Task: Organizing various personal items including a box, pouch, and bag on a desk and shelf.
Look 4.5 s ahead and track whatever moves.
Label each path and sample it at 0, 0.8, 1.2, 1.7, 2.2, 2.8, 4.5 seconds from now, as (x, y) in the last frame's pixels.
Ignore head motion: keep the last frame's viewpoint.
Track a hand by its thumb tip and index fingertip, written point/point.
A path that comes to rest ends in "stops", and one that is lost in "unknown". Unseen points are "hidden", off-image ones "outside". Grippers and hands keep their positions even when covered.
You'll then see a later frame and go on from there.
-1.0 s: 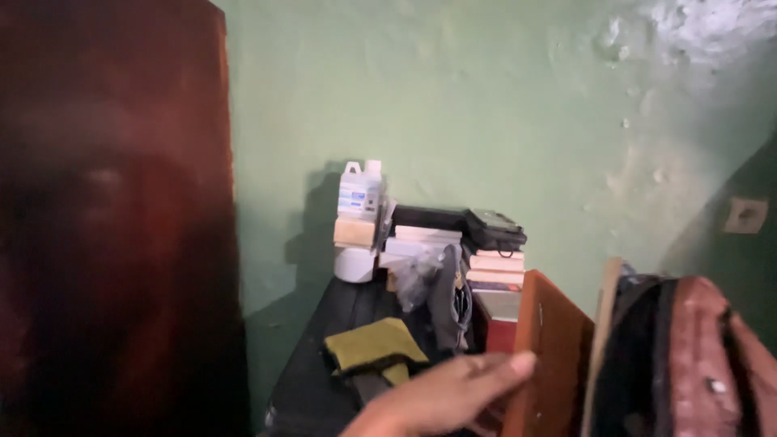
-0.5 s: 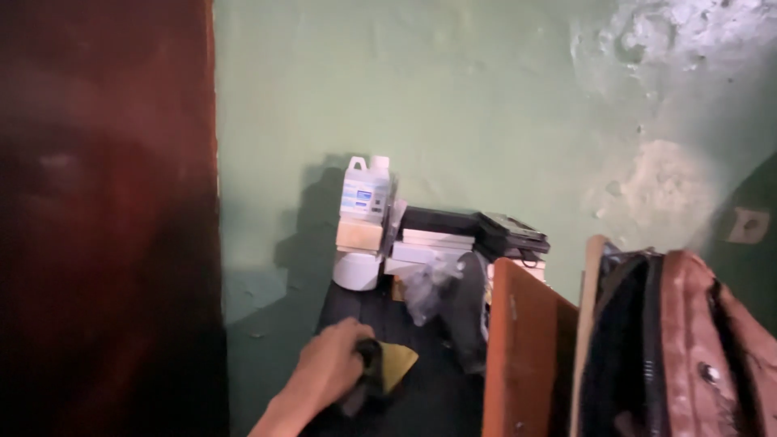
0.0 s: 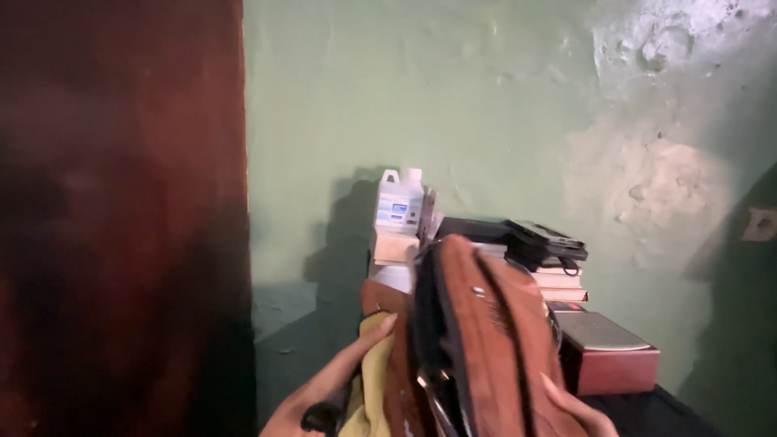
brown leather bag: (486, 340) (448, 341) (451, 343) (459, 348) (459, 348) (459, 348) outside
brown hardcover book: (391, 352) (303, 380) (408, 342) (717, 321) (608, 340) (613, 351) (613, 351)
yellow cloth: (364, 382) (215, 400) (299, 359) (492, 291) (500, 284) (613, 253) (598, 302)
pair of thin books with green patterned cover: hidden (445, 415) (454, 411) (472, 401) stops
left hand: (342, 385)/(383, 330) (229, 385)/(246, 353) (334, 323)/(340, 296) (476, 228)/(508, 253) (469, 235)/(500, 245) (520, 240)/(497, 248) outside
right hand: (546, 384)/(522, 370) (482, 322)/(472, 343) (527, 272)/(493, 275) (757, 292)/(753, 263) (655, 335)/(657, 330) (612, 253)/(625, 227) outside/(245, 429)

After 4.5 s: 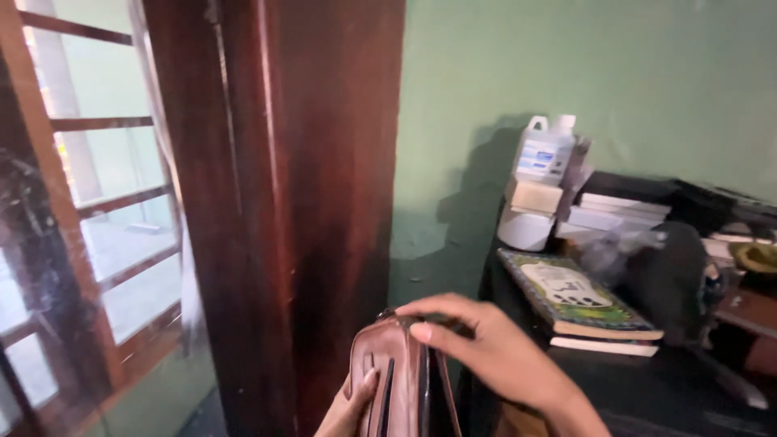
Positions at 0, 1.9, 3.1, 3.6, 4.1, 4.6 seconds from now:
brown leather bag: (395, 382) (441, 321) (492, 250) (578, 253) (557, 251) (473, 219)
brown hardcover book: (750, 310) (750, 310) (750, 310) outside outside (608, 243)
pair of thin books with green patterned cover: (573, 300) (560, 301) (608, 267) stops
left hand: (340, 398)/(376, 401) (422, 349)/(453, 353) (453, 222)/(490, 221) (524, 219)/(567, 218) (506, 224)/(547, 226) (433, 198)/(464, 197)
right hand: (417, 331)/(401, 312) (582, 324)/(633, 339) outside outside outside (655, 239)/(650, 210)

